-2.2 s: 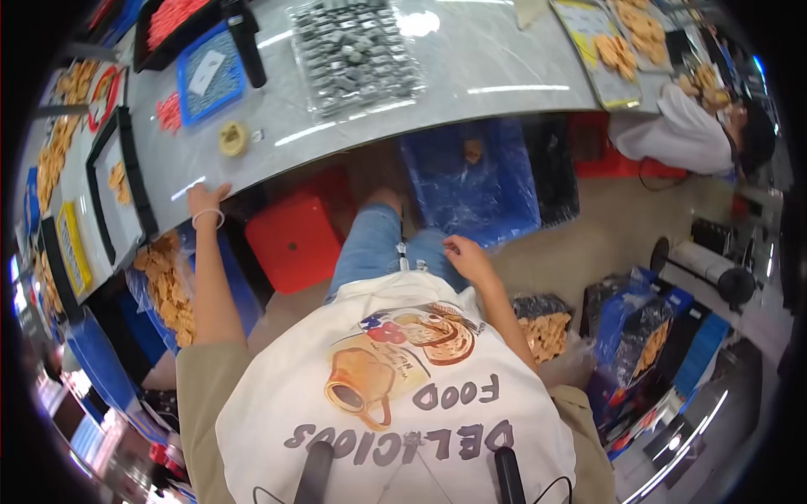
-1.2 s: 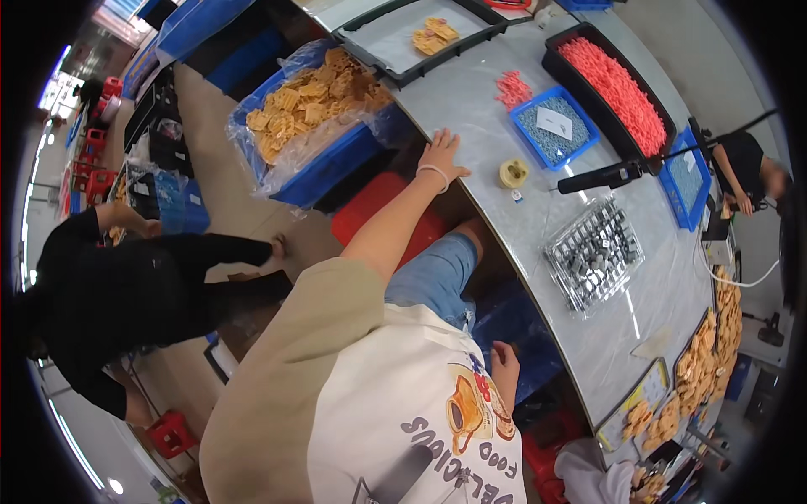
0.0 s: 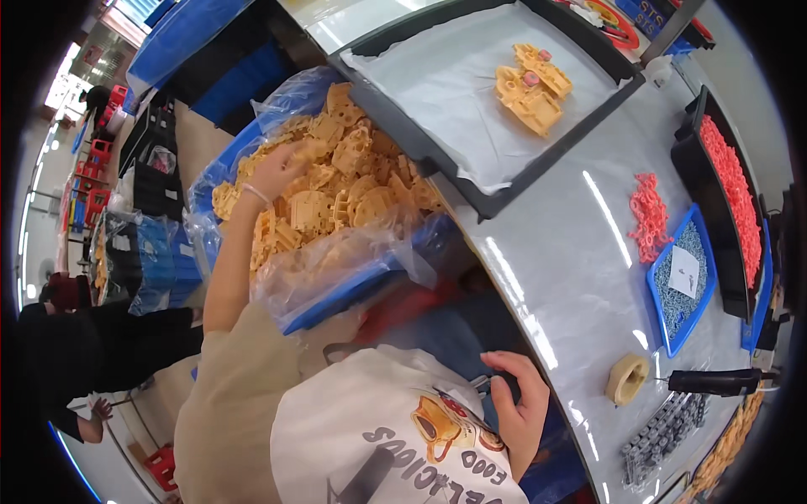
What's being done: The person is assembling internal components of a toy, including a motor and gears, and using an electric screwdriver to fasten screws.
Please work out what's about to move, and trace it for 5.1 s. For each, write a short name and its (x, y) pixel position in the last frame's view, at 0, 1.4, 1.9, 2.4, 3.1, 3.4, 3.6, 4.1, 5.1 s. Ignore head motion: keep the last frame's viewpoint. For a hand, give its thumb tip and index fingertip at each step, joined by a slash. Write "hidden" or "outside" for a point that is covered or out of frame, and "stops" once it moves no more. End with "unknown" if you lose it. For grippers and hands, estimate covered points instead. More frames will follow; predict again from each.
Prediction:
tan plastic toy housing: (308, 154) (608, 374) (622, 381) (615, 381) (618, 366) (624, 305) (610, 300) (583, 303) (588, 332)
olive molded putty jig: (627, 379) (627, 379) (627, 379) (627, 379) (627, 379) (627, 379) (609, 359) (581, 337) (594, 348)
left hand: (306, 162)/(309, 140) (573, 392)/(642, 355) (597, 385)/(652, 372) (597, 388)/(650, 376) (579, 384)/(647, 345) (604, 339)/(638, 264) (595, 340)/(620, 263) (559, 329)/(601, 262) (570, 347)/(613, 300)
right hand: (500, 380)/(494, 357) (581, 430)/(611, 405) (609, 426)/(626, 410) (599, 405)/(635, 387) (615, 394)/(646, 371) (616, 394)/(643, 374) (589, 388)/(623, 371) (550, 367)/(614, 325) (567, 363)/(622, 331)

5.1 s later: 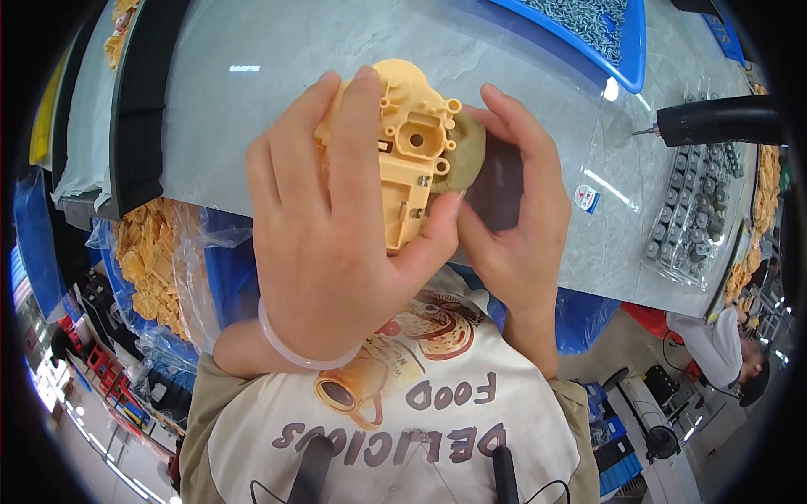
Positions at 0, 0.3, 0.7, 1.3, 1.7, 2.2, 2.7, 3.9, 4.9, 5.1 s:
tan plastic toy housing: (393, 154) (402, 154) (405, 154) (409, 152) (410, 148) (394, 148) (257, 125) (462, 159) (503, 131) (454, 172)
olive molded putty jig: (459, 154) (466, 160) (469, 162) (471, 160) (469, 161) (491, 157) (543, 187) stops
left hand: (403, 187)/(371, 76) (403, 195)/(389, 73) (395, 197)/(395, 66) (385, 195)/(408, 70) (390, 200)/(406, 71) (329, 170)/(429, 105) (213, 93)/(245, 26) (463, 180)/(498, 99) (492, 151)/(507, 91) (464, 227)/(505, 93)
right hand: (442, 200)/(482, 97) (444, 201)/(480, 100) (443, 200)/(483, 96) (438, 197)/(478, 103) (445, 200)/(466, 109) (469, 186)/(478, 99) (435, 187)/(519, 95) (430, 222)/(533, 87) (453, 205)/(508, 142) (462, 212)/(507, 146)

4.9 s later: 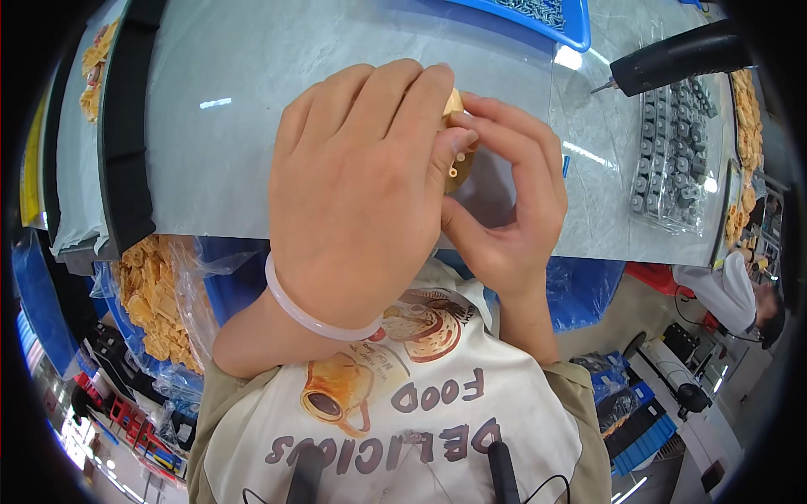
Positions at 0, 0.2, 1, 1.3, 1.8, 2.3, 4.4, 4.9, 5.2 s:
tan plastic toy housing: (451, 113) (412, 161) (429, 148) (453, 167) (435, 159) (437, 157) (472, 157) (485, 145) (476, 138)
small silver motor: hidden hidden hidden hidden hidden (706, 166) (499, 146) (560, 136) (503, 147)
left hand: (443, 134)/(447, 75) (430, 210)/(442, 77) (428, 194)/(457, 58) (439, 202)/(462, 83) (432, 190)/(439, 74) (438, 187)/(435, 75) (463, 195)/(452, 71) (471, 193)/(464, 67) (461, 192)/(459, 69)
right hand: (421, 194)/(457, 123) (431, 199)/(458, 127) (461, 183)/(467, 103) (612, 191)/(633, 145) (690, 176)/(702, 160) (697, 163)/(705, 157) (545, 170)/(544, 109) (538, 167)/(535, 110) (503, 177)/(508, 129)

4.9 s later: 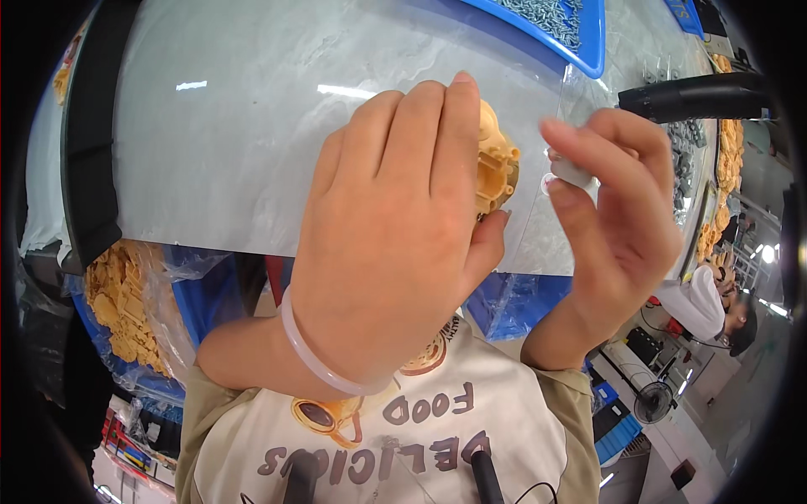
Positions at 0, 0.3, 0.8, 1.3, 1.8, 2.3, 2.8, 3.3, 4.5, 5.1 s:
tan plastic toy housing: (492, 166) (483, 158) (481, 141) (479, 144) (440, 190) (454, 186) (479, 176) (478, 157) (445, 186) (448, 186)
small silver motor: (571, 168) (513, 173) (478, 178) (475, 172) (466, 179) (480, 181) (498, 177) (497, 159) (478, 176) (479, 182)
pink plastic ring bracket: hidden hidden hidden hidden hidden hidden hidden outside (536, 172) (520, 178)
left hand: (469, 213)/(482, 82) (458, 211)/(476, 82) (456, 216)/(479, 85) (455, 204)/(475, 78) (444, 213)/(463, 98) (466, 212)/(463, 102) (485, 198)/(475, 93) (490, 184)/(474, 89) (455, 202)/(465, 97) (453, 212)/(461, 100)
right hand: (542, 193)/(552, 139) (506, 201)/(524, 157) (492, 193)/(496, 169) (518, 221)/(491, 176) (498, 229)/(484, 172) (558, 85)/(531, 26) outside outside (536, 191)/(549, 153) (509, 208)/(536, 162)

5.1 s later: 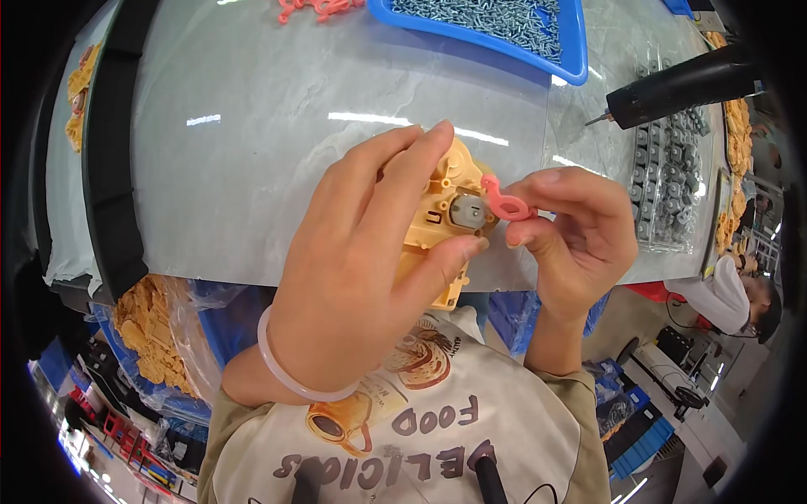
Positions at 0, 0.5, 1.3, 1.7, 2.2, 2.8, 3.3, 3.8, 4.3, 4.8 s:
pink plastic ring bracket: (506, 204) (485, 193) (472, 215) (463, 223) (463, 202) (469, 207) (470, 207) (469, 208) (468, 208) (458, 203)
left hand: (447, 240)/(443, 133) (454, 242)/(443, 133) (447, 235)/(442, 132) (447, 237)/(447, 133) (447, 234)/(447, 129) (465, 242)/(451, 131) stops
right hand: (496, 234)/(521, 186) (473, 216)/(501, 178) (466, 223)/(493, 195) (489, 214)/(494, 193) (493, 210)/(483, 185) (501, 217)/(490, 193) (502, 220)/(492, 195) (497, 219)/(493, 195) (493, 215)/(482, 192) (495, 221)/(470, 191)

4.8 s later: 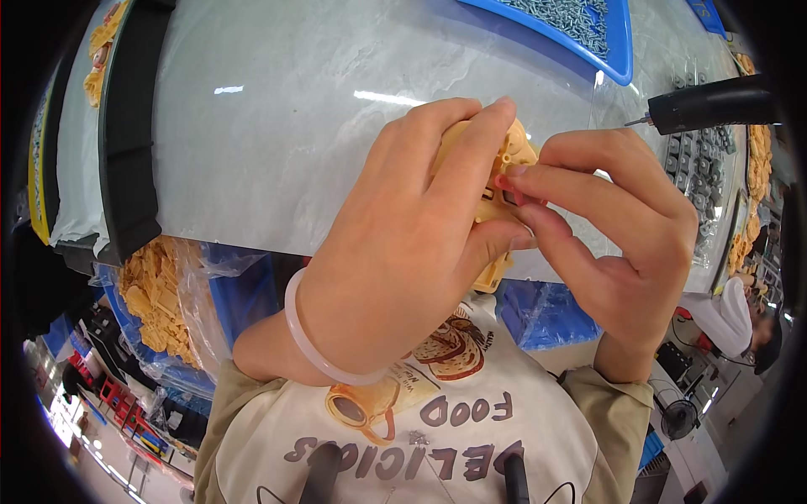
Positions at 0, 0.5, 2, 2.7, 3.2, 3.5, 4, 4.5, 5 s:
tan plastic toy housing: (490, 195) (497, 195) (513, 170) (500, 192) (492, 196) (490, 198) (498, 199) (511, 187) (516, 172)
pink plastic ring bracket: (509, 185) (526, 193) (524, 185) (525, 194) (521, 200) (516, 200) (529, 202) (539, 193) (535, 193)
right hand: (541, 208)/(526, 173) (538, 207)/(546, 170) (558, 241)/(537, 192) (558, 235)/(567, 193) (534, 227)/(542, 174) (533, 229)/(530, 180) (536, 228)/(551, 176) (553, 205)/(556, 167) (542, 217)/(554, 175)

